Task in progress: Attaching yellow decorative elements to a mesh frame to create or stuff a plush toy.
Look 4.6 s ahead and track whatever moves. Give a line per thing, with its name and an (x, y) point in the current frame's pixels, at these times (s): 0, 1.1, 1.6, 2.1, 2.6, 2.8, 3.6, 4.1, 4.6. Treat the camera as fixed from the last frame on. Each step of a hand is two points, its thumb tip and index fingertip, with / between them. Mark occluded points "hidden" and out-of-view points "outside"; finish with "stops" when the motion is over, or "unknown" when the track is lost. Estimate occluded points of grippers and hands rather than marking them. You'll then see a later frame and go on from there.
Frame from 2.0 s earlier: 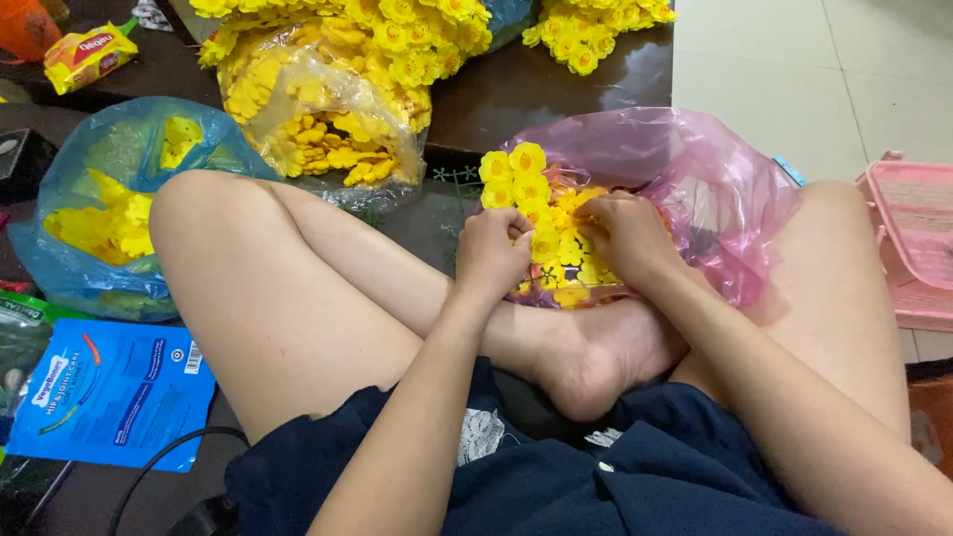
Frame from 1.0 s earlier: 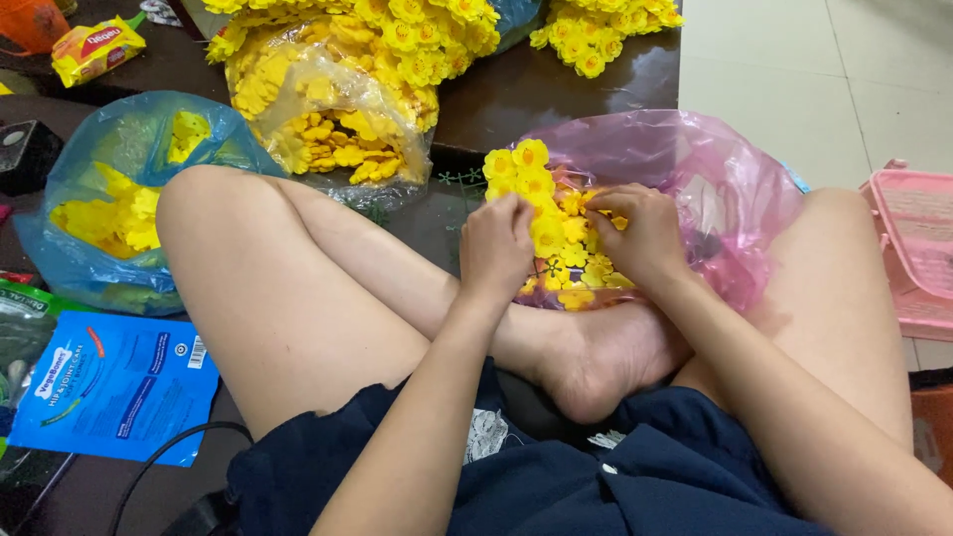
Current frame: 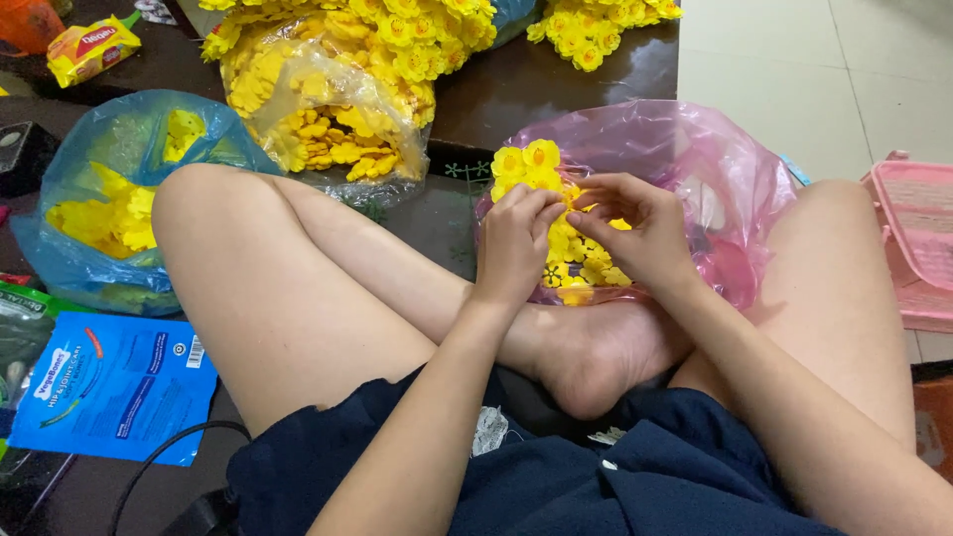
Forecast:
yellow fabric flower with orange center: (569, 204) (639, 192) (635, 186) (614, 191) (625, 188) (616, 192) (576, 200) stops
left hand: (559, 206)/(563, 199) (605, 258)/(595, 241) (591, 221)/(583, 205) (591, 218)/(563, 204) (600, 231)/(612, 192) (592, 204)/(601, 204) (560, 193)/(565, 192) (567, 190)/(575, 189) (577, 196)/(583, 189)
right hand: (569, 221)/(575, 178) (645, 199)/(649, 189) (634, 197)/(640, 177) (608, 215)/(618, 177) (620, 211)/(633, 182) (617, 202)/(625, 183) (578, 213)/(584, 200) (582, 209)/(589, 197) (584, 210)/(589, 191)

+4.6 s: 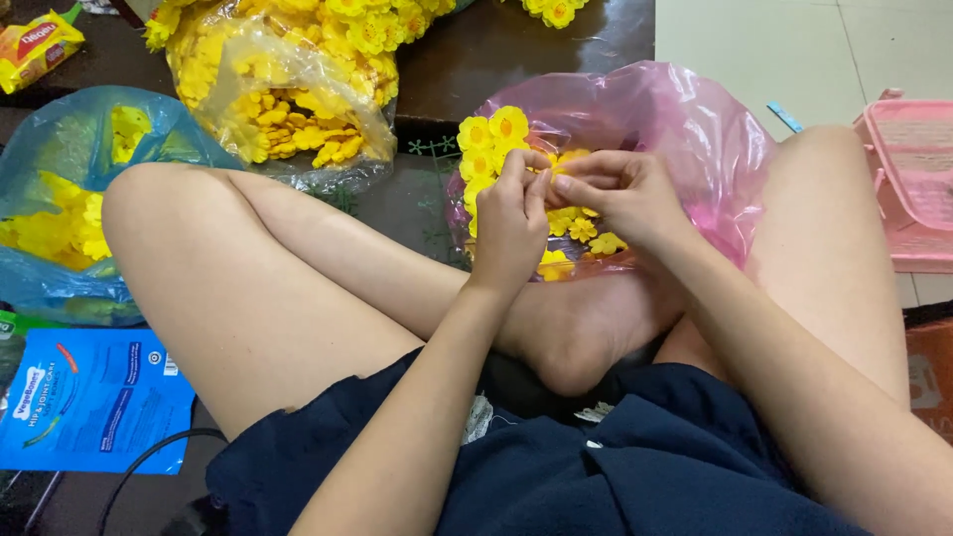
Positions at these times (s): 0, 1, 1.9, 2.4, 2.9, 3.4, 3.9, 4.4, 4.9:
yellow fabric flower with orange center: (549, 174) (666, 130) (597, 159) (580, 165) (574, 165) (564, 172) stops
yellow fabric petal layer: hidden hidden (581, 176) (552, 177) (549, 182) hidden hidden hidden hidden
left hand: (543, 174)/(550, 165) (597, 203)/(600, 192) (576, 166)/(568, 166) (534, 163)/(536, 170) (531, 169)/(526, 166) (551, 181)/(559, 172) (552, 182)/(561, 170) (553, 181)/(560, 165) (552, 183)/(563, 175)
right hand: (553, 188)/(558, 167) (657, 129)/(668, 128) (599, 191)/(606, 154) (569, 238)/(578, 181) (565, 183)/(573, 142) (565, 191)/(566, 174) (570, 188)/(573, 172) (574, 181)/(578, 173) (570, 182)/(579, 160)

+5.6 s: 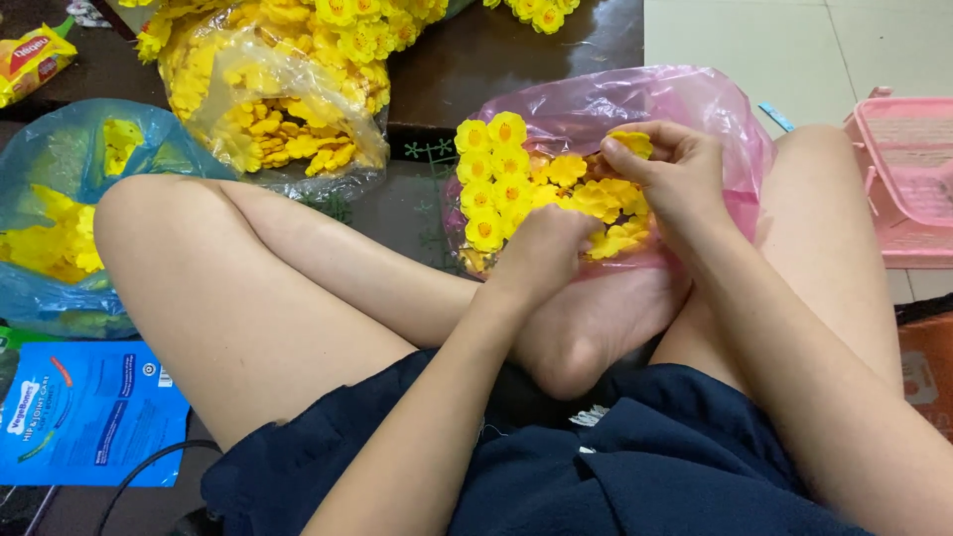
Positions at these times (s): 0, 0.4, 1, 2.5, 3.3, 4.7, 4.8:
yellow fabric flower with orange center: (630, 144) (599, 165) (606, 161) (601, 159) (596, 157) (562, 171) (561, 174)
left hand: (586, 244)/(601, 230) (588, 213)/(555, 185) (562, 196)/(545, 183) (553, 191)/(535, 177) (551, 172)/(540, 173) (549, 181)/(547, 169) (551, 182)/(547, 170)
right hand: (604, 145)/(614, 131) (574, 194)/(589, 158) (585, 195)/(598, 150) (583, 187)/(594, 142) (570, 183)/(584, 145) (555, 202)/(567, 180) (551, 202)/(563, 178)

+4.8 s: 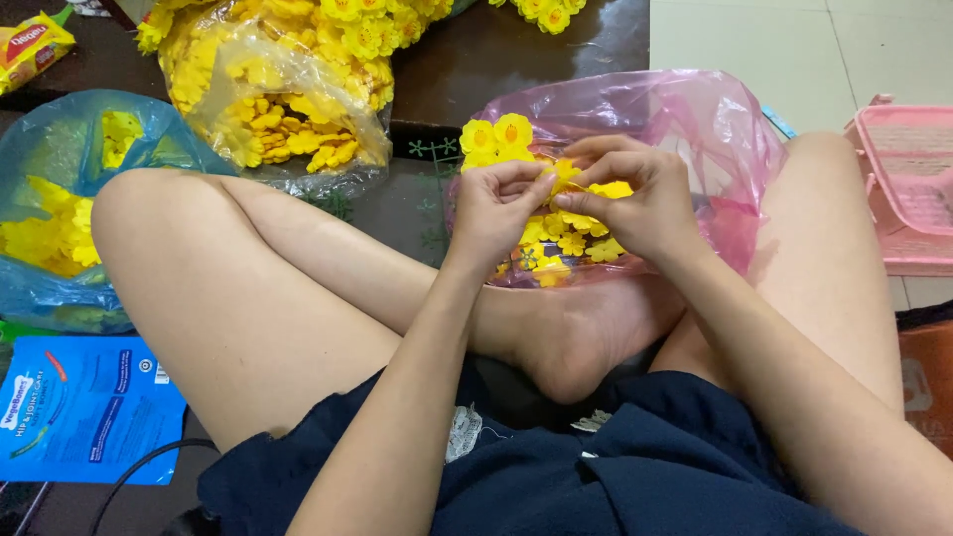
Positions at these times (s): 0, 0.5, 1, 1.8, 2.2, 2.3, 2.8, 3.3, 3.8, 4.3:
green mesh frame with yellow flowers: (496, 146) (496, 146) (496, 146) (496, 146) (496, 146) (496, 146) (500, 186) (496, 166) stops
yellow fabric flower with orange center: (564, 173) (566, 170) (565, 172) (572, 170) (571, 173) (565, 180) (537, 218) (532, 204) (536, 213) (529, 220)
left hand: (555, 181)/(550, 169) (551, 177)/(554, 166) (551, 178)/(549, 167) (475, 157)/(488, 159) (422, 165)/(417, 162) (473, 222)/(455, 214) (503, 261)/(469, 248) (501, 219)/(492, 226) (504, 211)/(495, 209) (509, 224)/(502, 219)
right hand: (555, 201)/(567, 176) (561, 195)/(582, 176) (562, 192)/(582, 177) (574, 174)/(577, 160) (571, 179)/(576, 167) (565, 191)/(568, 177) (533, 235)/(533, 212) (542, 203)/(544, 206) (546, 197)/(553, 209) (536, 214)/(549, 225)

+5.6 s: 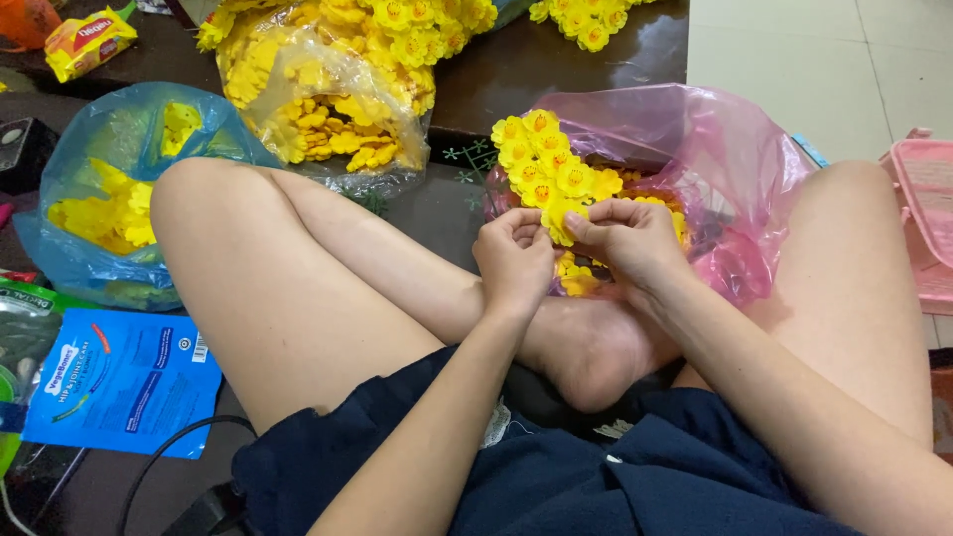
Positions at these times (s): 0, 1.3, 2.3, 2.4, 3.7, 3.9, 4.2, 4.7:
green mesh frame with yellow flowers: (542, 168) (544, 169) (539, 168) (539, 170) (527, 173) (510, 172) stops
left hand: (544, 235)/(547, 217) (538, 238)/(544, 219) (539, 235)/(540, 221) (539, 235)/(537, 221) (579, 258)/(597, 246) (559, 225)/(572, 205) (573, 216)/(566, 213) (582, 203)/(572, 190)
right hand: (567, 219)/(576, 223) (567, 223)/(577, 225) (558, 227)/(572, 225) (555, 227)/(572, 224) (626, 211)/(615, 198) (612, 198)/(606, 189) (613, 199)/(613, 191) (633, 180)/(631, 175)

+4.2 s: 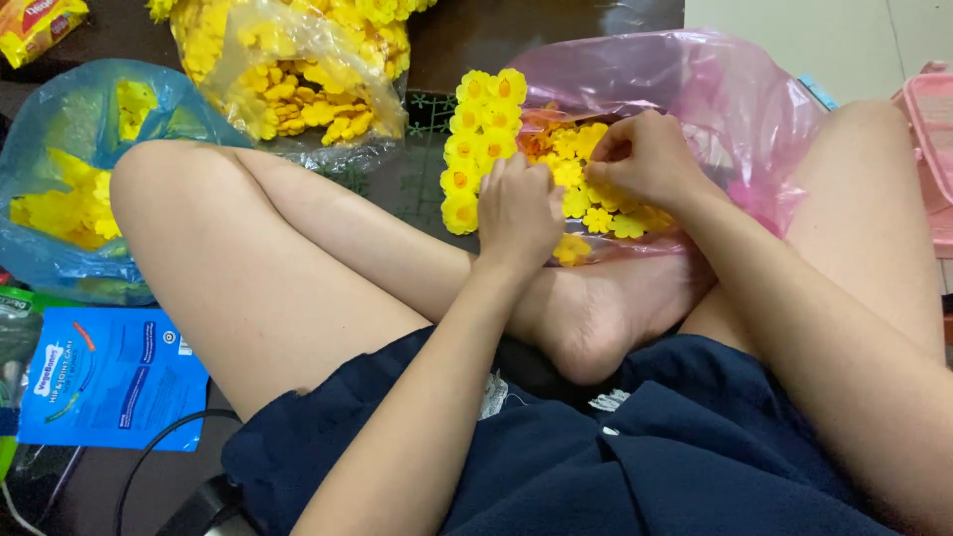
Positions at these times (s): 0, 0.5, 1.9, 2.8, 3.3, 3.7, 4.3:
small yellow flower with orange center: hidden (609, 147) (581, 165) (560, 167) (555, 166) (592, 144) (676, 119)
left hand: (554, 193)/(548, 191) (563, 179)/(552, 165) (546, 172)/(547, 165) (557, 177)/(554, 156) (555, 176)/(555, 155) (549, 162)/(551, 147) (580, 184)/(578, 154)
right hand: (598, 172)/(598, 163) (614, 151)/(612, 145) (582, 161)/(586, 164) (577, 172)/(584, 173) (571, 171)/(585, 163) (590, 147)/(600, 142) (666, 120)/(673, 118)

